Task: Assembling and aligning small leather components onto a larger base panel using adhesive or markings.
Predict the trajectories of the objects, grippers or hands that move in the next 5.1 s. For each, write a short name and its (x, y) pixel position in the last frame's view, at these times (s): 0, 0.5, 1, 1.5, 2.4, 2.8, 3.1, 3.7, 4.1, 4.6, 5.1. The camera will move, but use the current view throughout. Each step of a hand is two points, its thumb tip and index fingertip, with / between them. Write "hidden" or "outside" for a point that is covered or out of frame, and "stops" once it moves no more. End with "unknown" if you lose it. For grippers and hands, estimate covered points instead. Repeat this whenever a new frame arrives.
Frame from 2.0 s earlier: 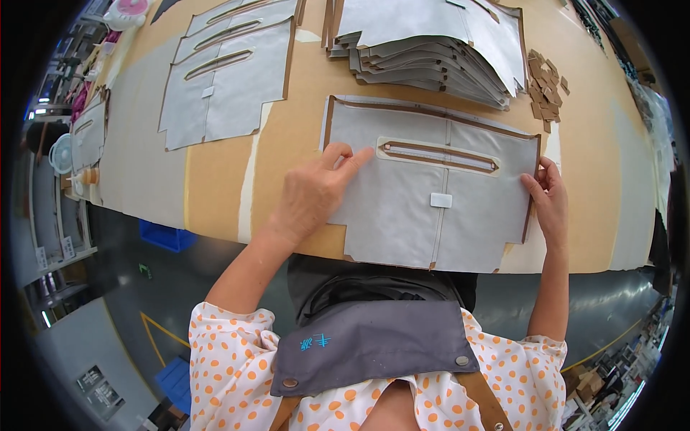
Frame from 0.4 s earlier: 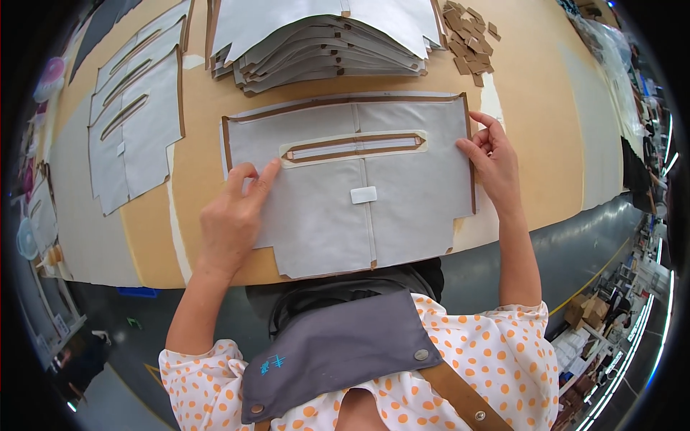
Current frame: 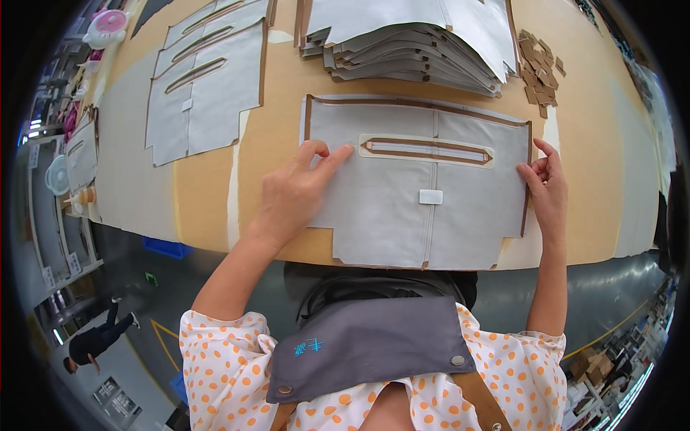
handful of brown leather tabs: hidden hidden (371, 197) (397, 220) (410, 238) (411, 238) (412, 238) (416, 235) (426, 214) hidden hidden
small brown leather tab: hidden hidden hidden hidden hidden hidden hidden (425, 235) (529, 185) (495, 163) (485, 160)
left hand: (316, 171)/(345, 149) (303, 166)/(326, 145) (344, 154)/(388, 149) (393, 196)/(419, 186) (409, 211)/(432, 203) (411, 210)/(435, 204) (413, 209)/(436, 201) (418, 207)/(440, 201) (430, 168)/(447, 188) (455, 202)/(471, 189) (452, 201)/(473, 186)
right hand: (522, 167)/(534, 141) (519, 162)/(533, 138) (437, 214)/(442, 179) (403, 237)/(401, 215) (416, 244)/(425, 228) (419, 244)/(426, 227) (423, 244)/(430, 227) (427, 243)/(438, 231) (539, 181)/(536, 174) (506, 154)/(506, 160) (493, 148)/(496, 158)

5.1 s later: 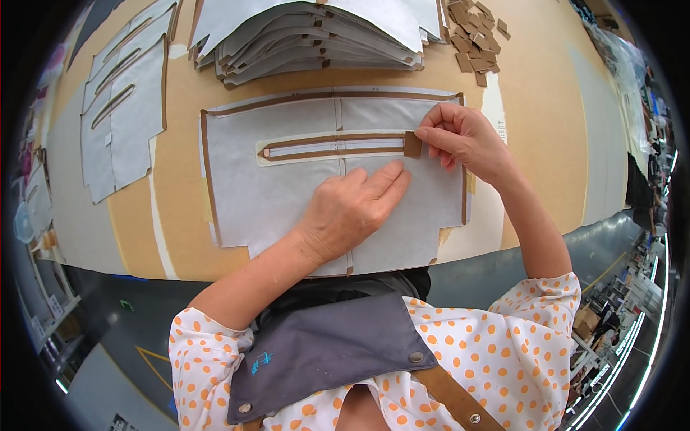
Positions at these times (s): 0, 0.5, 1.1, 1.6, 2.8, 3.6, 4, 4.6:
handful of brown leather tabs: hidden hidden hidden hidden hidden (293, 188) (269, 226) (305, 237)
small brown leather tab: (412, 144) (412, 143) (412, 142) (412, 141) (395, 139) (408, 145) stops
left hand: (377, 195)/(399, 176) (378, 196)/(399, 177) (381, 193)/(399, 177) (382, 194)/(400, 177) (402, 132)/(376, 118) (354, 175)/(341, 174) (272, 174)/(300, 173) (278, 206)/(322, 178)
right hand: (420, 130)/(426, 139) (419, 128)/(426, 137) (418, 128)/(425, 137) (418, 128)/(427, 135) (393, 184)/(401, 148) outside unknown

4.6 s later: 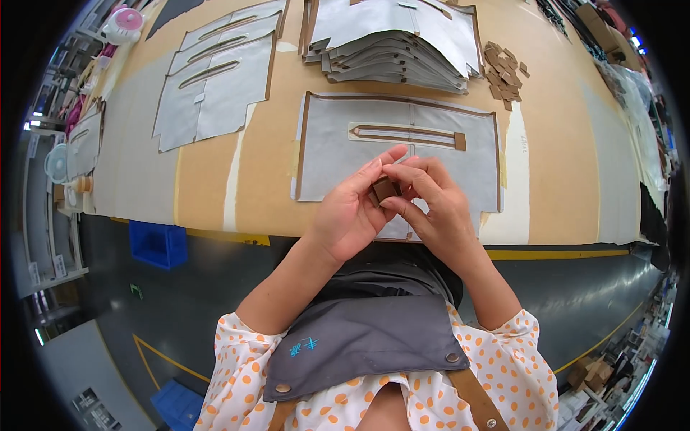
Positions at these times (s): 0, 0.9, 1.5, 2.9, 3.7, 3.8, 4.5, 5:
handful of brown leather tabs: (383, 192) (385, 192) (385, 184) (367, 198) (306, 146) (309, 141) (305, 138) (311, 130)
small brown leather tab: hidden hidden (393, 173) (404, 180) (344, 147) (346, 143) (344, 145) (350, 142)
left hand: (369, 160)/(402, 149) (375, 162)/(403, 160) (380, 173)/(390, 165) (370, 170)/(383, 166) (332, 143)/(331, 144) (334, 139)/(333, 141) (333, 138)/(331, 140) (340, 132)/(337, 135)
right hand: (393, 201)/(392, 173) (391, 201)/(397, 189) (409, 179)/(408, 168) (415, 182)/(415, 180) (381, 187)/(376, 156) stops

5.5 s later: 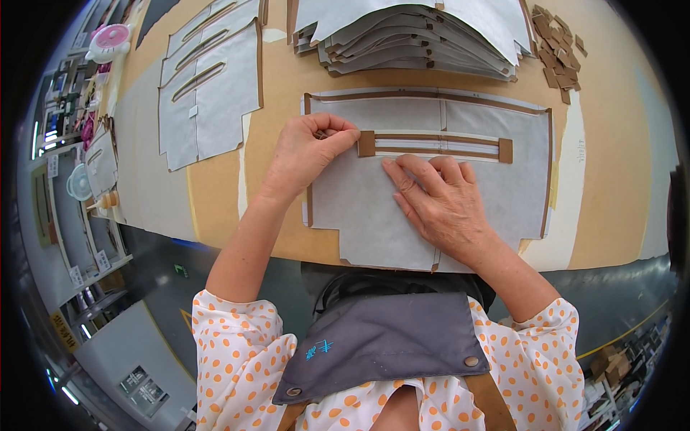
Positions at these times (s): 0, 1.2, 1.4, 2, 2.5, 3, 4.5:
gray fabric panel with brown trim: (433, 173) (433, 173) (433, 173) (433, 173) (433, 173) (433, 173) outside
small brown leather tab: (367, 143) (367, 141) (370, 140) (372, 140) (368, 140) hidden outside
left hand: (355, 134)/(352, 134) (356, 133)/(351, 132) (358, 132)/(354, 131) (368, 131)/(354, 127) (359, 157)/(366, 131) (361, 163)/(370, 138) outside
right hand: (407, 198)/(394, 166) (390, 206)/(383, 163) (379, 206)/(376, 157) (383, 197)/(379, 155) (495, 179)/(504, 142) (496, 181)/(505, 145) unknown

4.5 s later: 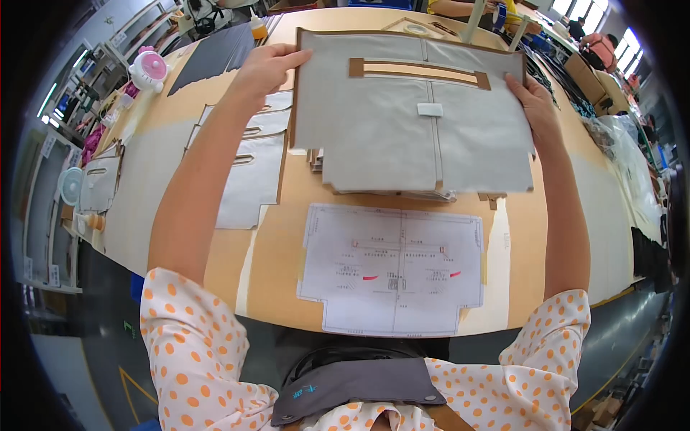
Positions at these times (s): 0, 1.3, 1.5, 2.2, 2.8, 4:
gray fabric panel with brown trim: (420, 101) (405, 127) stops
gray fabric panel with brown trim: (239, 179) (225, 240) (212, 251) (394, 265) (396, 269) (401, 268)
small brown leather tab: (356, 67) (368, 108) (368, 108) (368, 108) hidden hidden
left hand: (313, 53)/(310, 58) (186, 227)/(179, 220) (179, 229)/(162, 215) (317, 246)/(310, 232) (325, 260)/(343, 247) (319, 262)/(345, 246)
right hand: (508, 76)/(500, 78) (282, 195)/(286, 179) (260, 224)/(262, 214) (482, 227)/(483, 219) (480, 250)/(489, 232) (477, 250)/(491, 228)

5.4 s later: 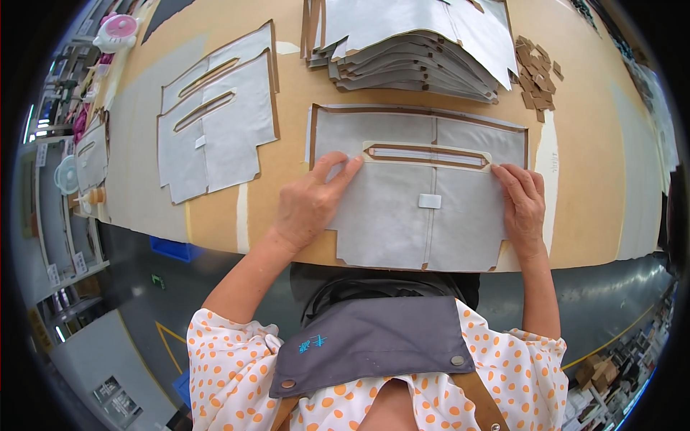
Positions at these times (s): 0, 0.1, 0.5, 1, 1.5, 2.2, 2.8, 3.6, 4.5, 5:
handful of brown leather tabs: hidden hidden (343, 203) (412, 234) (411, 242) hidden hidden hidden hidden hidden
small brown leather tab: hidden hidden hidden (419, 232) (448, 250) (508, 176) (480, 165) stops
left hand: (328, 184)/(357, 161) (326, 184)/(354, 163) (350, 163)/(369, 156) (398, 185)/(440, 191) (417, 203)/(443, 212) (455, 198)/(466, 187) (448, 200)/(465, 186) (452, 202)/(469, 189) (454, 199)/(471, 187) (477, 148)/(475, 134)
right hand: (503, 183)/(497, 165) (502, 181)/(495, 165) (510, 180)/(510, 168) (418, 247)/(418, 218) (451, 261)/(463, 261) (519, 171)/(514, 172) (489, 152)/(490, 162) (490, 151)/(492, 159) (487, 150)/(492, 156) (481, 195)/(486, 163)

